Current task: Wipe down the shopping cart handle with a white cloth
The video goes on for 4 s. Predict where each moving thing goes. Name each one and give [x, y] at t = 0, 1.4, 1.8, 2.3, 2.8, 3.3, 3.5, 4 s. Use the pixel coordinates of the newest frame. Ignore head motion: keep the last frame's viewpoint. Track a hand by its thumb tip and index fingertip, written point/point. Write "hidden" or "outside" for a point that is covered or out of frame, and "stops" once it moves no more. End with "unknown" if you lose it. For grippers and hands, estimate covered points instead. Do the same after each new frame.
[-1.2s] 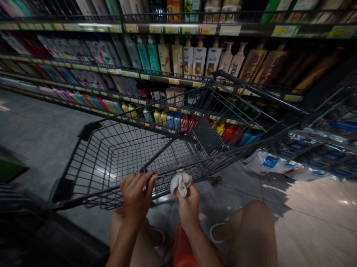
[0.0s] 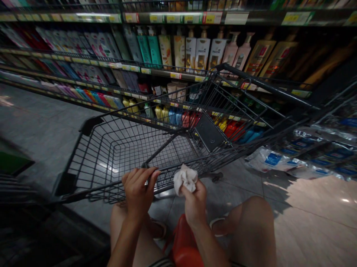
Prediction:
white cloth: [185, 179] [177, 178] [172, 179] [177, 186] [158, 183] [188, 179] [202, 170] [209, 180]
black wire shopping cart: [178, 141] [178, 141] [176, 141] [178, 144] [176, 144] [178, 142] [179, 143] [186, 143]
left hand: [159, 172]/[158, 171] [159, 170]/[159, 170] [159, 170]/[158, 171] [157, 172]/[158, 169] [133, 177]/[132, 177] [135, 176]/[133, 178] [142, 175]/[136, 179] [146, 181]/[139, 184]
right hand: [180, 182]/[182, 175] [176, 175]/[174, 173] [173, 179]/[170, 171] [176, 188]/[173, 182] [164, 183]/[157, 177] [188, 179]/[186, 176] [200, 168]/[200, 166] [208, 179]/[208, 177]

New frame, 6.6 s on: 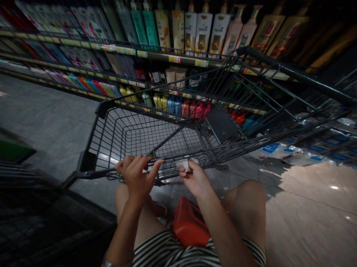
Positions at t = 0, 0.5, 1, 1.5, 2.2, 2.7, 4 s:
white cloth: [185, 165] [183, 169] [178, 170] [180, 172] [188, 171] [173, 170] [169, 173]
left hand: [161, 160]/[153, 164] [163, 161]/[154, 164] [162, 161]/[154, 164] [161, 162]/[155, 163] [138, 169]/[136, 163] stops
right hand: [183, 162]/[186, 161] [181, 168]/[184, 166] [175, 170]/[178, 169] [178, 167]/[180, 168] [183, 172]/[185, 172] [170, 167]/[172, 167] [167, 174]/[170, 171]

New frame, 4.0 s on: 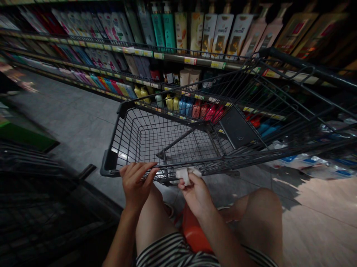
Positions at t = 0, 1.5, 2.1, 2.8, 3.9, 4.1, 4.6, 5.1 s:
white cloth: [187, 175] [174, 177] [176, 181] [175, 177] [160, 186] [157, 191] [148, 185] [148, 184]
black wire shopping cart: [207, 132] [206, 132] [204, 132] [202, 133] [185, 143] [182, 143] [179, 142] [184, 140]
left hand: [158, 167]/[156, 164] [136, 171]/[135, 163] [137, 171]/[135, 167] stops
right hand: [185, 176]/[187, 173] [170, 177]/[173, 177] [175, 180]/[177, 177] [173, 173]/[175, 173] [170, 184]/[159, 181] [165, 189]/[153, 186] [159, 183]/[149, 179] [159, 184]/[145, 179]

